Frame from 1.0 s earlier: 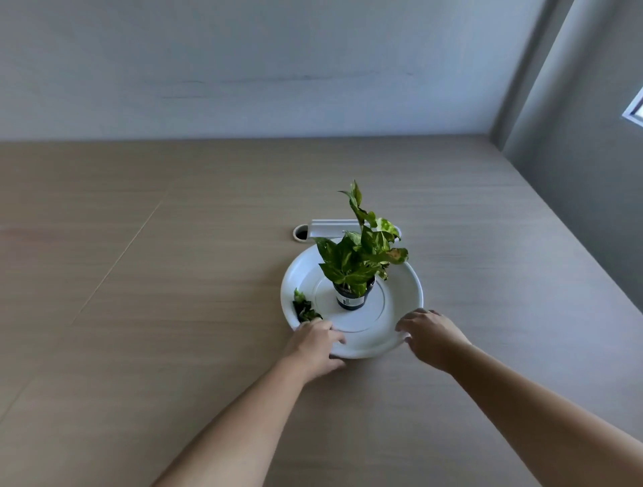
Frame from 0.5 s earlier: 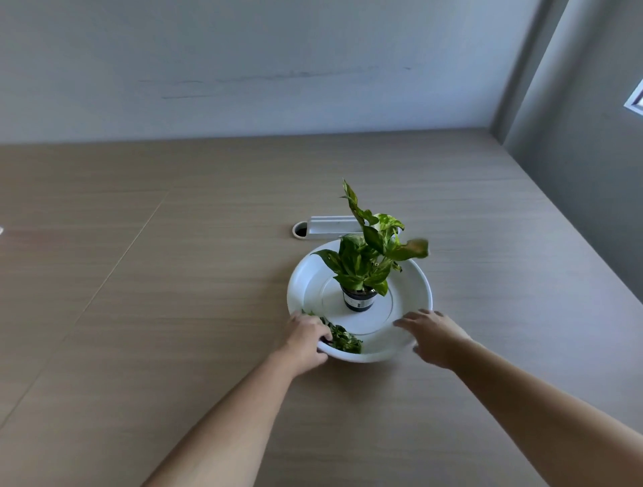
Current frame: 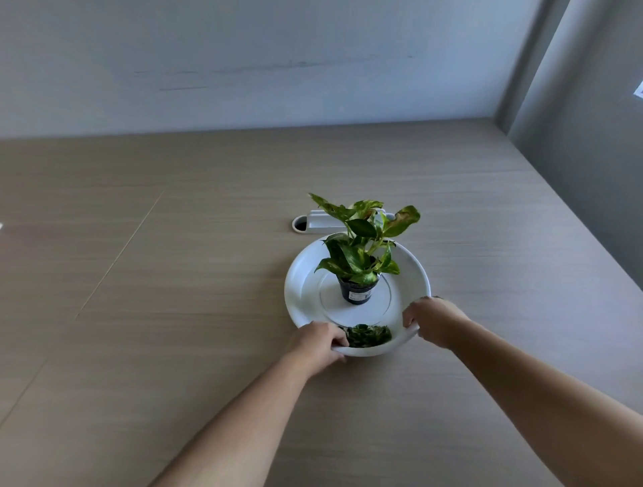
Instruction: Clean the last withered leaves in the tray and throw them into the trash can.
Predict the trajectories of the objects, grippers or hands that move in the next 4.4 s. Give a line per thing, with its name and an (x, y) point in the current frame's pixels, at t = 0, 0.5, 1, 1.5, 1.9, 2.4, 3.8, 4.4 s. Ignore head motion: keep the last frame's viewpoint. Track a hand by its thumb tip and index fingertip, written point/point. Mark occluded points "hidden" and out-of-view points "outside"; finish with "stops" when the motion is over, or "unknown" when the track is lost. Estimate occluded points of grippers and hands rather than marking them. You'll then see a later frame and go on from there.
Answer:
bunch of green withered leaves: (355, 335) (354, 333) (348, 312) (432, 329) outside outside hidden hidden
bunch of yellow-green withered leaves: (377, 335) (368, 333) (367, 320) (462, 337) outside outside hidden hidden
left hand: (344, 361)/(346, 347) (348, 332)/(351, 325) (333, 311)/(340, 312) (415, 326)/(425, 328) outside outside outside (344, 342)/(336, 314)
right hand: (423, 324)/(402, 323) (372, 336)/(368, 326) (384, 307)/(375, 313) (487, 337)/(474, 337) outside outside outside (393, 330)/(384, 318)

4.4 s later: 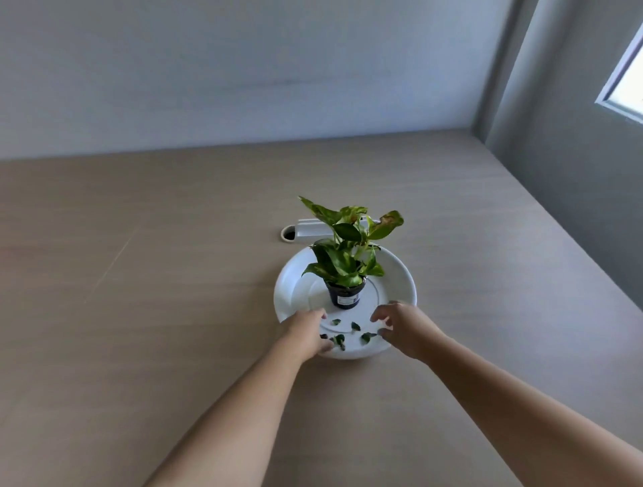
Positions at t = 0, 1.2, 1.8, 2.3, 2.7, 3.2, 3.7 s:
bunch of dark leaf scraps: (338, 341) (300, 321) (287, 328) (315, 330) (522, 381) outside hidden
small dark leaf scraps: (367, 337) (351, 327) (335, 326) (366, 323) (610, 408) outside hidden
left hand: (333, 345)/(326, 317) (306, 313)/(305, 310) (294, 319)/(291, 317) (324, 321)/(321, 319) (525, 377)/(540, 381) outside outside
right hand: (381, 330)/(371, 319) (361, 323)/(353, 326) (344, 324)/(336, 327) (373, 321)/(363, 323) (623, 416)/(607, 408) outside outside

